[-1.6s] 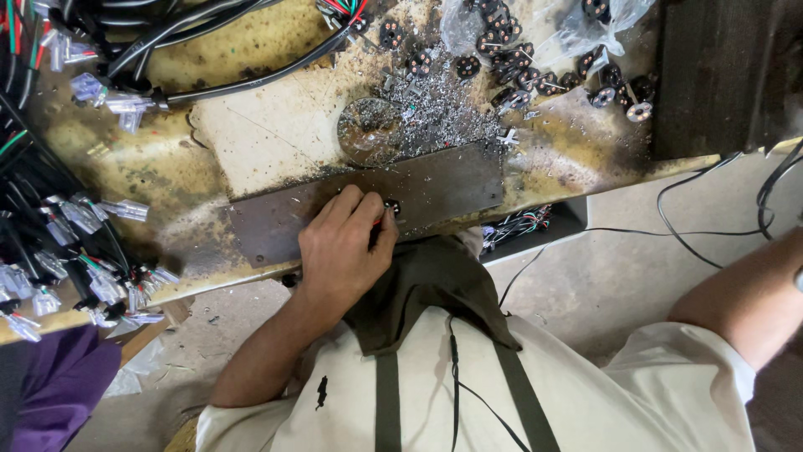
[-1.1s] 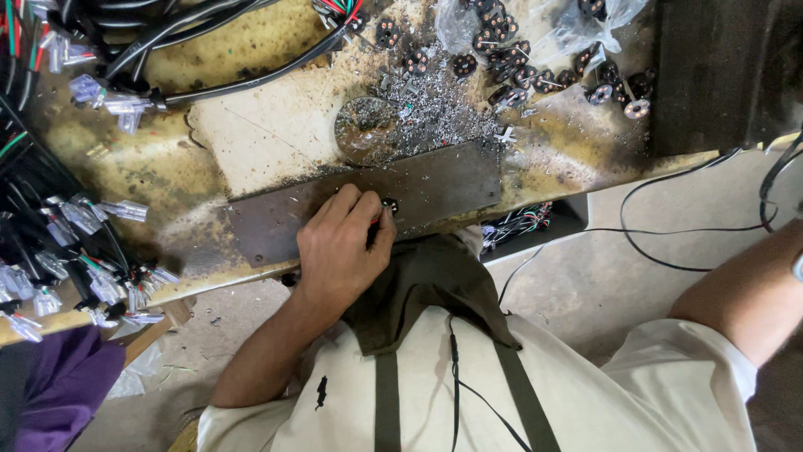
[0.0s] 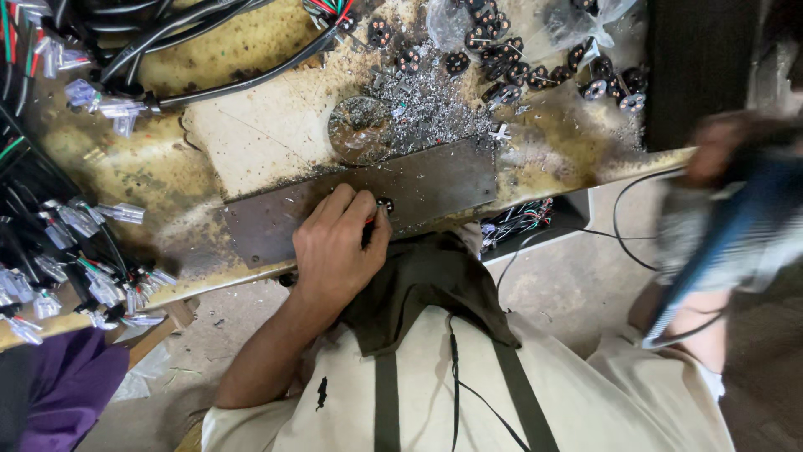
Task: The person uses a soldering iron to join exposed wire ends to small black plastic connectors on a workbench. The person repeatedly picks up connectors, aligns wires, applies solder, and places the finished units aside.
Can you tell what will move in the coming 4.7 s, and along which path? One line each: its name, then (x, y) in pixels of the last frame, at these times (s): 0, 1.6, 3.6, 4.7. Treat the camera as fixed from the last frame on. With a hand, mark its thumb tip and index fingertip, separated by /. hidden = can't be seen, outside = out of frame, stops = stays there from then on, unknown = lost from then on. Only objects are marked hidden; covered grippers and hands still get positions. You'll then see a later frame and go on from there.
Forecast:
blue-handled soldering iron: (721, 226) (470, 187) (463, 227) (473, 216)
left hand: (382, 209)/(368, 216) (381, 209)/(372, 207) outside (373, 202)/(371, 198)
right hand: (702, 146)/(742, 141) (446, 155)/(443, 119) (412, 203)/(442, 183) (410, 210)/(425, 193)

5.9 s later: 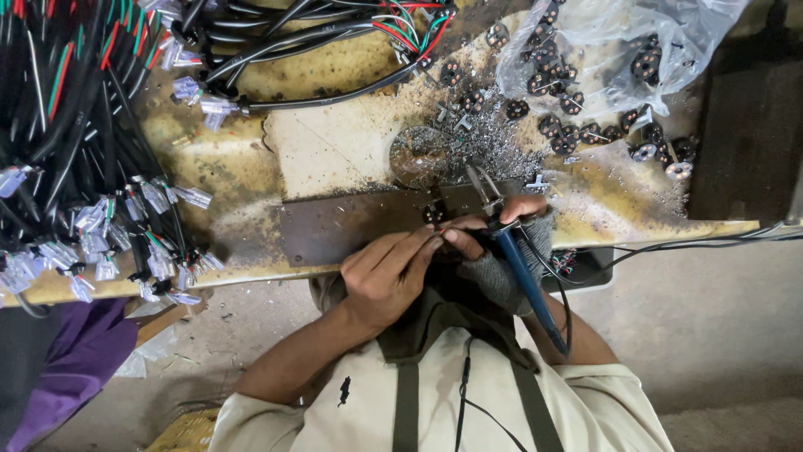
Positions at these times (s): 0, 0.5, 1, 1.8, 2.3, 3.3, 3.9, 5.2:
blue-handled soldering iron: (513, 255) (504, 253) (505, 253) (473, 258) (517, 283) (502, 301) (522, 299) (496, 280)
black cable with coloured wire ends: (429, 234) (400, 249) (400, 243) (396, 200) (407, 246) (415, 237) stops
left hand: (431, 240)/(425, 226) (428, 238)/(422, 233) (422, 236)/(415, 234) (414, 195)/(402, 194) (430, 236)/(424, 231) (433, 237)/(426, 231) (432, 234)/(425, 231) (433, 234)/(419, 230)
right hand: (449, 234)/(459, 232) (438, 227)/(452, 224) (443, 231)/(448, 232) (441, 249)/(454, 228) (482, 254)/(502, 241) (481, 264)/(494, 270) (487, 257)/(502, 252) (459, 271)/(465, 259)

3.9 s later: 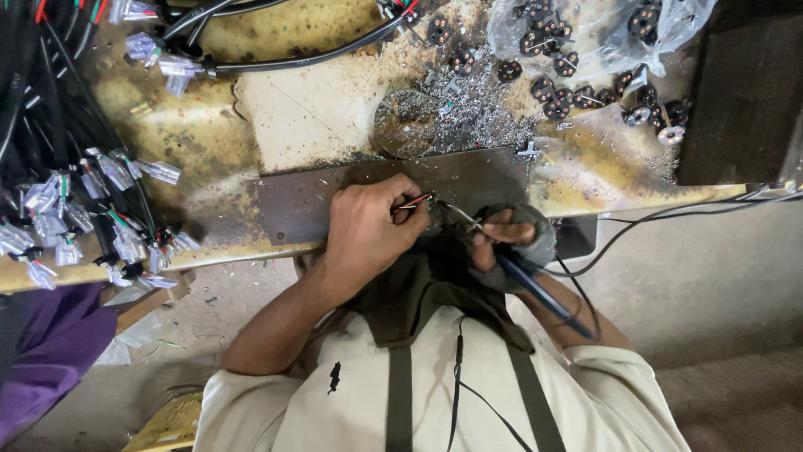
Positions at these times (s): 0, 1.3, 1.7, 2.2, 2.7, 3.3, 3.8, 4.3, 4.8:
blue-handled soldering iron: (514, 269) (487, 251) (510, 277) (469, 233) (494, 243) (501, 224) (504, 224) (501, 227) (471, 239)
black cable with coloured wire ends: (405, 207) (407, 206) (406, 206) (405, 208) (403, 216) (402, 231) (396, 221) (388, 173) (413, 204)
small round black connector: (433, 205) (433, 205) (433, 205) hidden hidden hidden (436, 221) (426, 180) (426, 206)
left hand: (423, 204)/(415, 202) (424, 205)/(410, 200) (424, 203)/(409, 200) (425, 208)/(407, 200) (422, 212)/(413, 201) (426, 210)/(418, 203) (424, 204)/(417, 204) (404, 160)/(394, 163) (411, 203)/(404, 207)
right hand: (479, 228)/(495, 221) (450, 243)/(456, 231) (465, 239)/(477, 227) (432, 201)/(455, 196) (454, 223)/(474, 208) (429, 203)/(434, 201) (434, 205)/(440, 203) (437, 206)/(460, 196) (446, 204)/(455, 203)

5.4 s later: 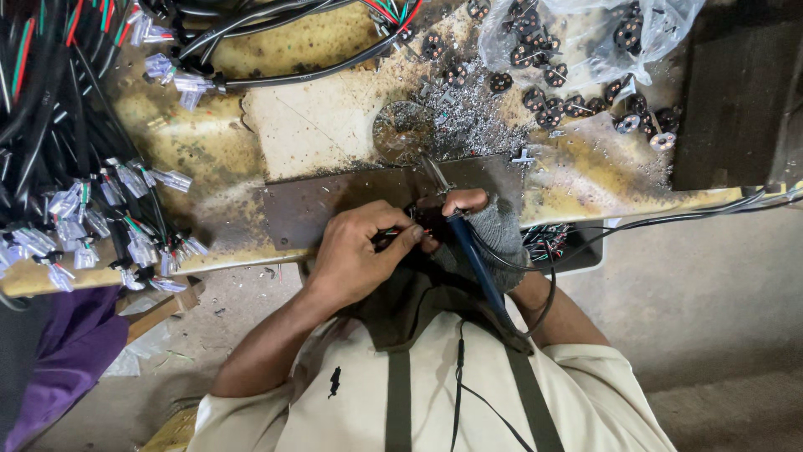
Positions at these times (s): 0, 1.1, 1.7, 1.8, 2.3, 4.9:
blue-handled soldering iron: (470, 251) (494, 262) (495, 276) (491, 278) (497, 279) (798, 260)
black cable with coloured wire ends: (388, 236) (403, 228) stops
left hand: (418, 233)/(419, 231) (412, 214)/(403, 211) stops
right hand: (449, 205)/(447, 216) (454, 231)/(474, 216) (464, 242)/(479, 240) (463, 245)/(475, 241) (471, 245)/(486, 240) (783, 141)/outside

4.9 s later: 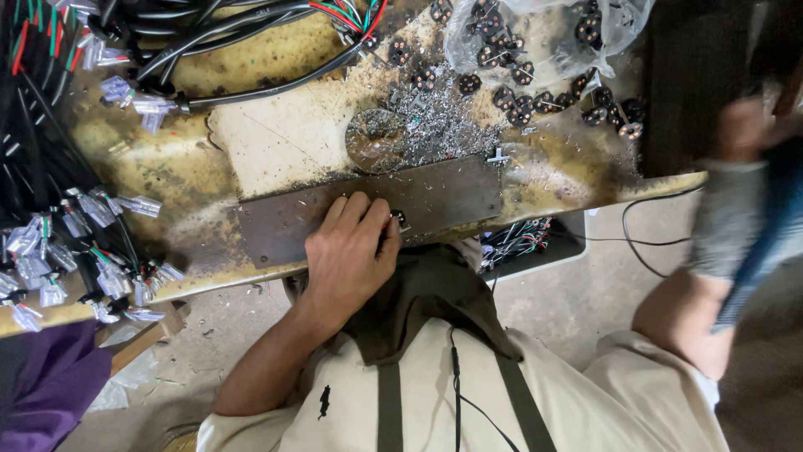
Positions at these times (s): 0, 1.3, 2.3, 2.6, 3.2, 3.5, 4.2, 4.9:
blue-handled soldering iron: (768, 239) (504, 191) (466, 224) (463, 232) (495, 221) (503, 222) (485, 224) (484, 235)
black cable with coloured wire ends: (384, 235) (391, 227) (341, 182) hidden hidden hidden hidden hidden
black cable with coloured wire ends: hidden hidden hidden hidden (373, 199) (428, 204) (390, 237) (382, 239)
small round black connector: (503, 97) hidden hidden (408, 202) (398, 204) stops
left hand: (393, 222)/(382, 221) (394, 218)/(386, 216) (305, 202)/(309, 188) (152, 115)/(89, 59) (317, 223)/(335, 220) (387, 253)/(384, 266) (400, 233)/(399, 222) (390, 220)/(387, 221)
right hand: (744, 124)/outside (445, 185)/(480, 133) (411, 213)/(445, 187) (408, 211)/(446, 185) (457, 196)/(481, 170) (454, 194)/(494, 173) (418, 221)/(459, 188) (421, 224)/(412, 213)

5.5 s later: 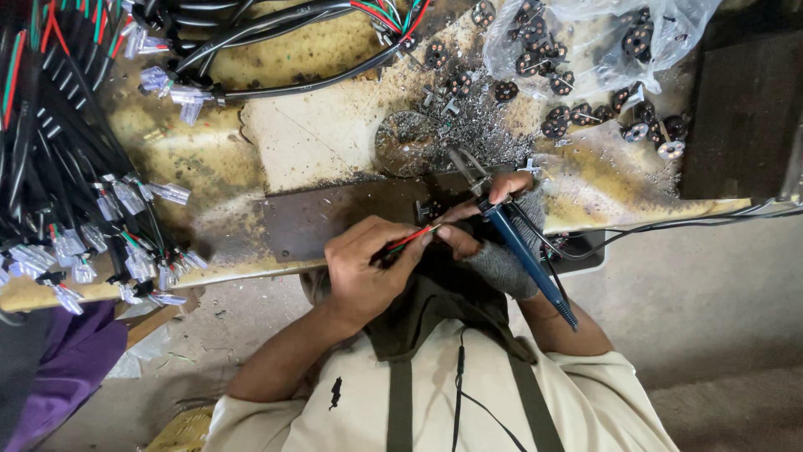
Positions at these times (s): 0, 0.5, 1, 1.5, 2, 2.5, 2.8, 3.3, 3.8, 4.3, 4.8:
blue-handled soldering iron: (512, 239) (485, 249) (511, 264) (507, 290) (515, 282) (500, 291) (506, 290) (484, 251) (501, 248) (496, 245) (496, 253)
black cable with coloured wire ends: (394, 247) (382, 191) (393, 235) (400, 230) (403, 229) (403, 228) (403, 226) (404, 225) (412, 228) (416, 221) (397, 200)
left hand: (424, 235)/(414, 224) (397, 178)/(386, 180) (417, 224)/(408, 220) (419, 221)/(408, 220) (422, 223)/(411, 218) (421, 221)/(410, 217) (422, 220)/(411, 217) (421, 227)/(408, 216) (419, 224)/(414, 214) (412, 222)/(410, 214) (408, 187)/(397, 189)
right hand: (443, 235)/(455, 227) (454, 224)/(467, 210) (471, 236)/(495, 221) (476, 245)/(488, 239) (479, 246)/(489, 244) (474, 257)/(485, 253) (471, 258)/(488, 254) (427, 216)/(455, 206) (436, 227)/(457, 218) (438, 219)/(477, 200) (434, 233)/(447, 227)

